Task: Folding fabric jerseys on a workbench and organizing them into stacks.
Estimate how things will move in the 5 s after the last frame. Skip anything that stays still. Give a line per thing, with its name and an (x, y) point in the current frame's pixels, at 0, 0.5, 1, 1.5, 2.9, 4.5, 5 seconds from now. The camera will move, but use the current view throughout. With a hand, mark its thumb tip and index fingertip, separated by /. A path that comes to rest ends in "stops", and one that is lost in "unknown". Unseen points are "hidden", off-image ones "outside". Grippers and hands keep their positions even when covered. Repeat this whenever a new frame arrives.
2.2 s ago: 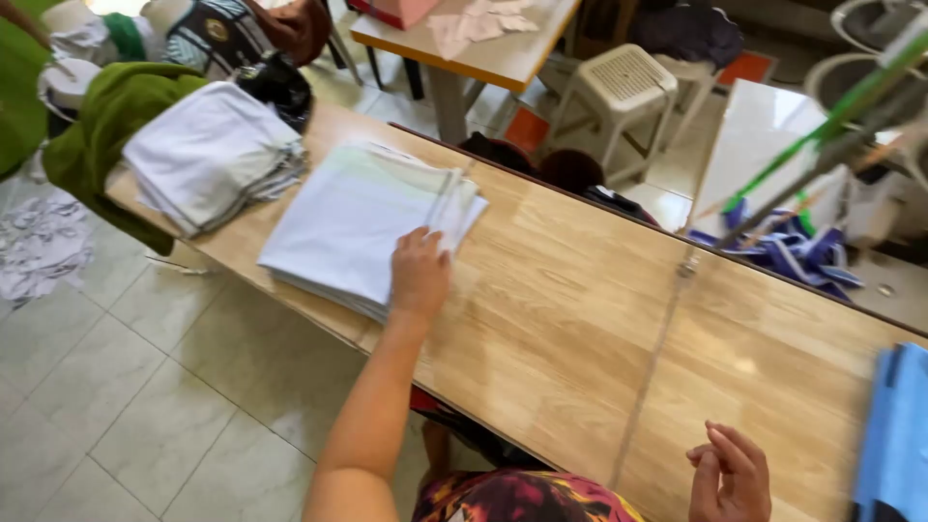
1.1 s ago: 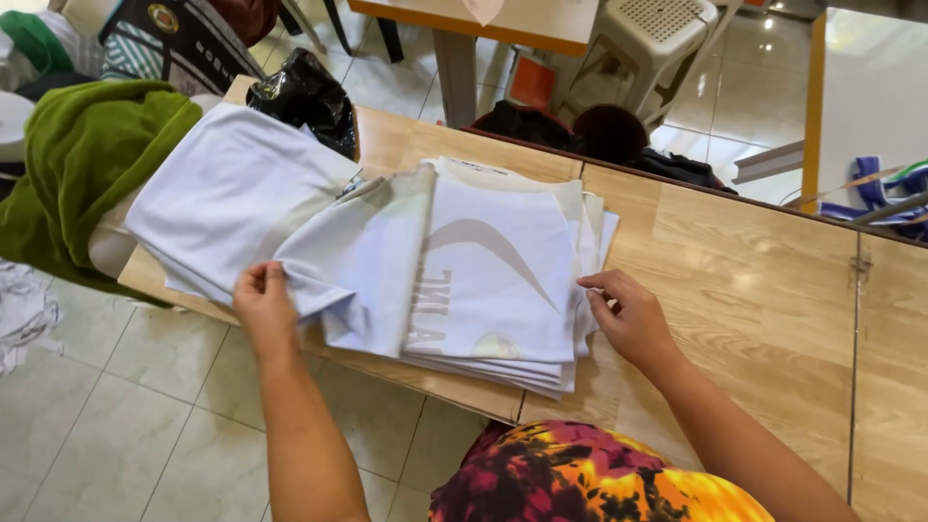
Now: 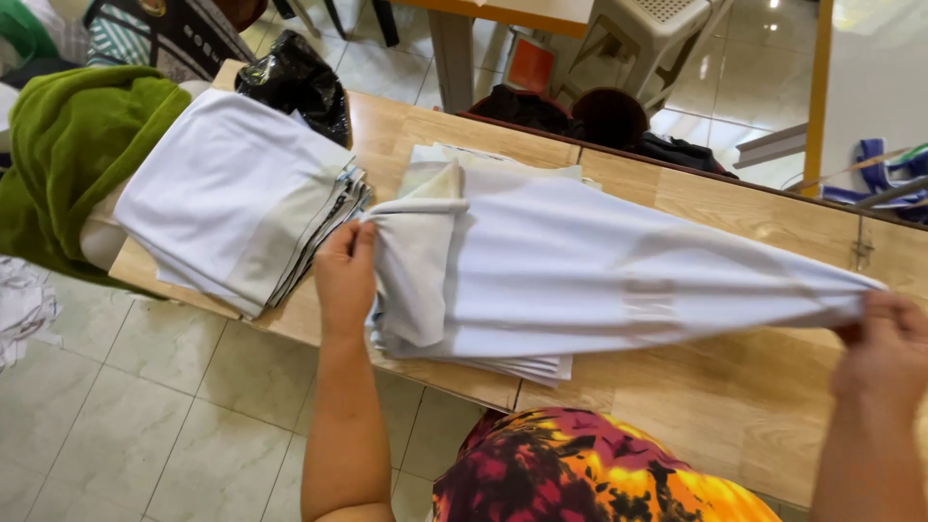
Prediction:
light blue jersey panel with SAMODA INC. lettering: (580, 268) (653, 306) (652, 306) (659, 303) (715, 357) (640, 386) (738, 196)
left hand: (368, 225)/(377, 237) (378, 230)/(379, 231) (424, 182)/(424, 183) (433, 173)/(442, 162) (365, 257)/(358, 251) (332, 306)/(330, 306) outside
right hand: (874, 292)/(883, 301) outside (911, 330)/(917, 324) (913, 327)/(917, 325) outside outside unknown

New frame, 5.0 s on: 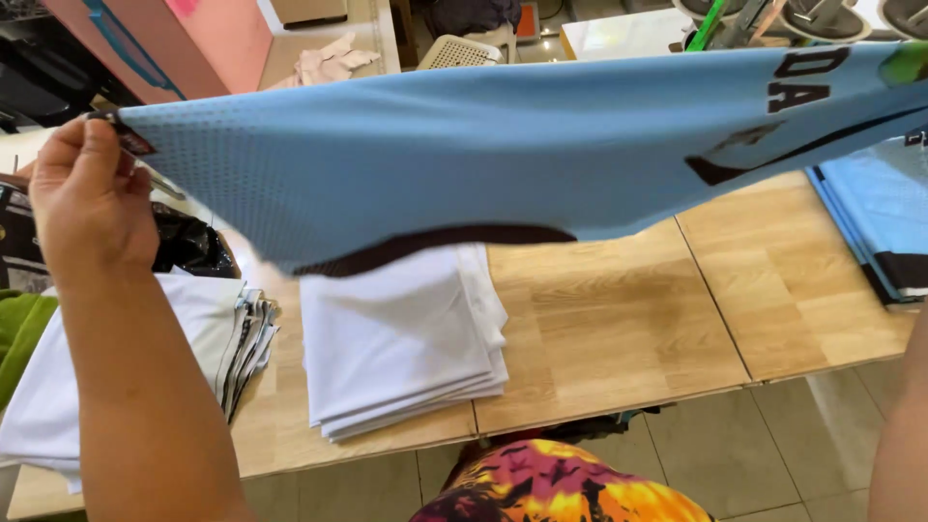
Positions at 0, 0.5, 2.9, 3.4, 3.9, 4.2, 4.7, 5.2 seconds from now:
light blue jersey panel with SAMODA INC. lettering: (508, 152) (536, 239) (545, 282) (551, 282) (534, 286) stops
light blue jersey panel with black swoosh: (196, 334) (196, 334) (196, 334) (196, 334) (196, 334) (196, 334) (196, 334) (112, 361)
left hand: (101, 127)/(101, 137) (280, 339)/(281, 337) (296, 244)/(295, 244) (320, 227)/(304, 216) (387, 265)/(355, 235) (389, 293)/(357, 264) (389, 337)/(357, 307) (206, 385)/(186, 385)

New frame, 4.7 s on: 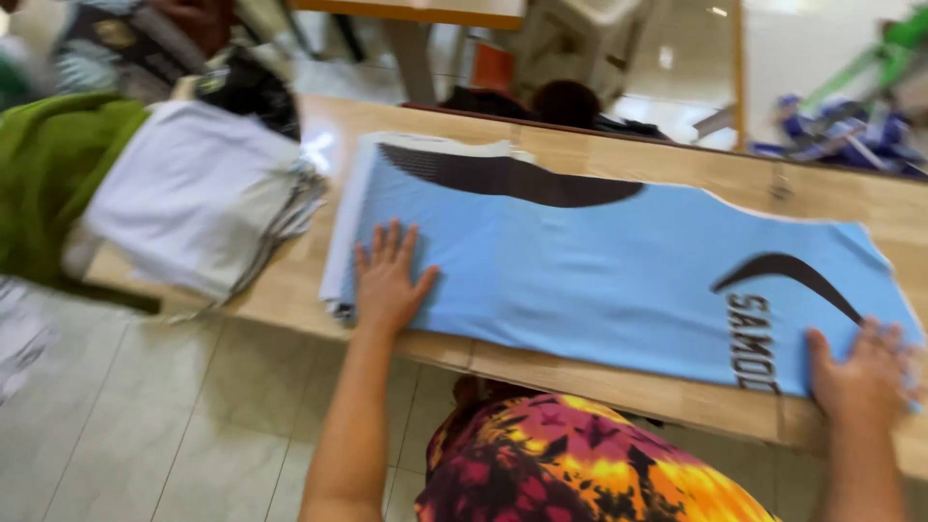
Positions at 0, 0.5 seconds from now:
left hand: (432, 265)/(412, 224) (259, 245)/(241, 238)

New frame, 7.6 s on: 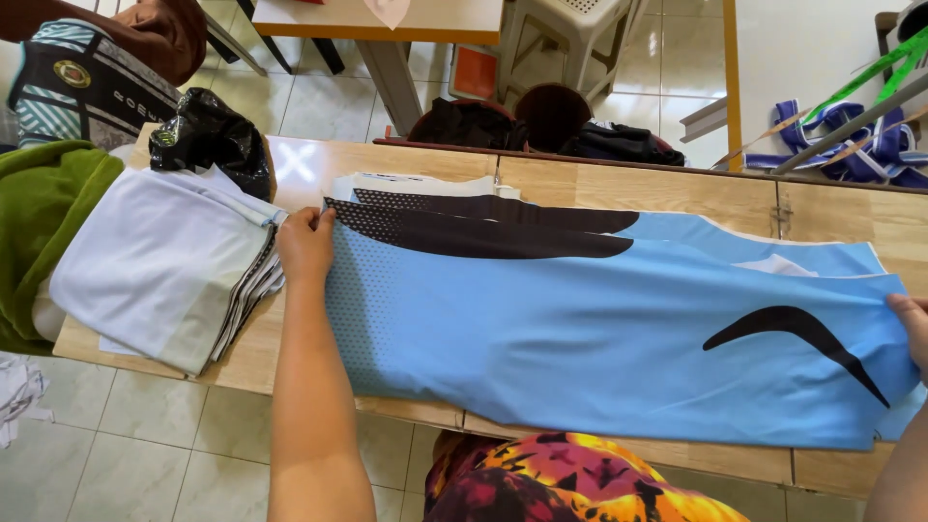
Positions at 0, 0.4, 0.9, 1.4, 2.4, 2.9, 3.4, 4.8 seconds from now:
light blue jersey panel with black swoosh: (609, 326) (609, 329) (607, 311) (588, 311) (570, 352) (606, 208) (601, 257) (584, 307)
left hand: (329, 210)/(328, 222) (328, 212)/(326, 226) (298, 231)/(279, 222) (316, 380)/(307, 384) (278, 376)/(269, 392) (208, 112)/(217, 113) (279, 304)/(266, 312) (322, 382)/(319, 390)
right hand: (888, 289)/(893, 301) (883, 288)/(892, 295) (899, 280)/(914, 274) unknown

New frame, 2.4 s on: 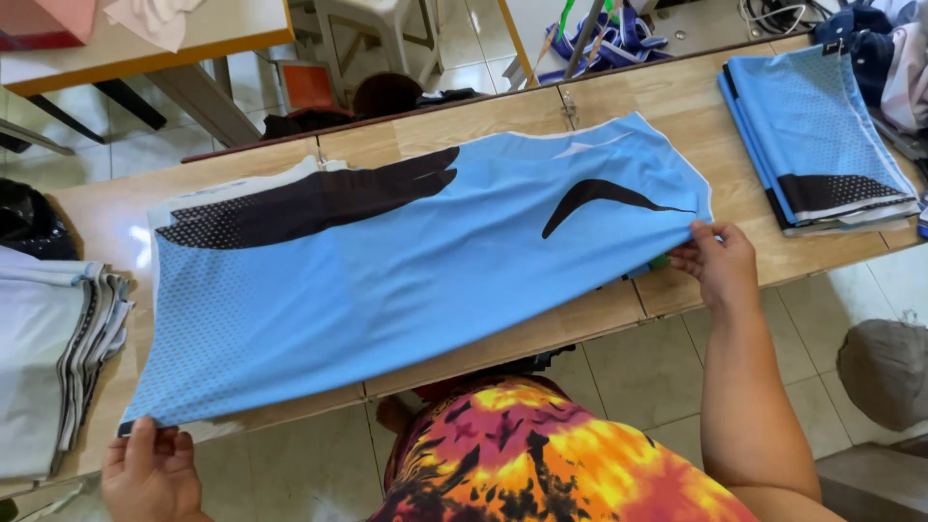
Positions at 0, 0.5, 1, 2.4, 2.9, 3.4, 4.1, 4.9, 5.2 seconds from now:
light blue jersey panel with SAMODA INC. lettering: (486, 149) (486, 149) (486, 149) hidden hidden hidden hidden (298, 247) (467, 242)
light blue jersey panel with black swoosh: (428, 276) (386, 125) (426, 184) (443, 241) (429, 252) (435, 243) (430, 241) (449, 234) (601, 213)
left hand: (142, 421)/(137, 441) outside (102, 339)/(89, 352) (197, 406)/(197, 416) (212, 400)/(193, 404) (209, 397)/(204, 399) (164, 381)/(178, 370) (216, 132)/(218, 128) (461, 80)/(449, 61)
right hand: (696, 222)/(700, 234) outside (751, 148)/(746, 151) (695, 212)/(705, 206) unknown

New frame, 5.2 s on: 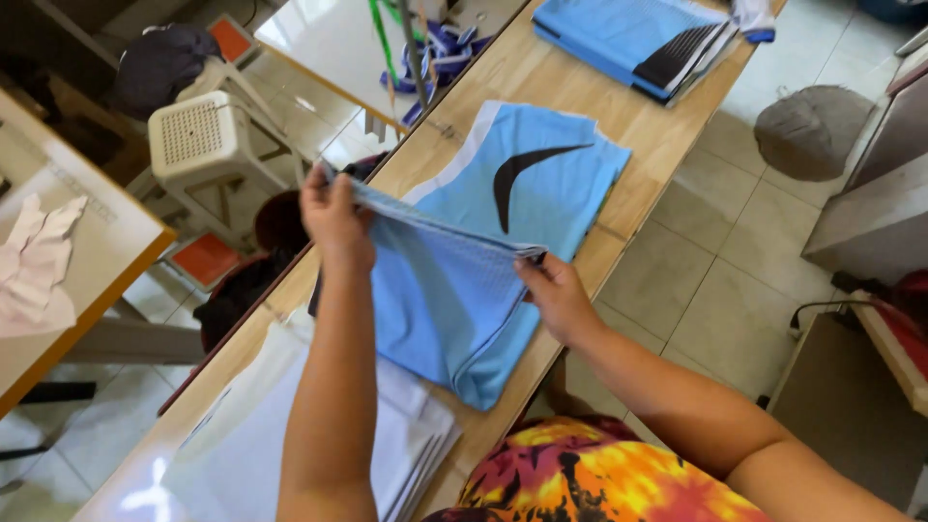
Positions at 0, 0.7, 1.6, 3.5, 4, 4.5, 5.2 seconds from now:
light blue jersey panel with SAMODA INC. lettering: (442, 290) (521, 198) (504, 192) (617, 26) (562, 182) (545, 167) (552, 162)
left hand: (347, 176)/(325, 167) (505, 74)/(484, 73) (536, 345)/(510, 334) (469, 91)/(487, 62) (489, 274)/(491, 263) (464, 115)/(464, 111) (480, 184)/(451, 191)
right hand: (511, 260)/(512, 269) (626, 144)/(640, 129) (385, 269)/(383, 277) (737, 77)/(740, 72) (654, 274)/(648, 264) (608, 124)/(606, 122) (613, 150)/(639, 128)

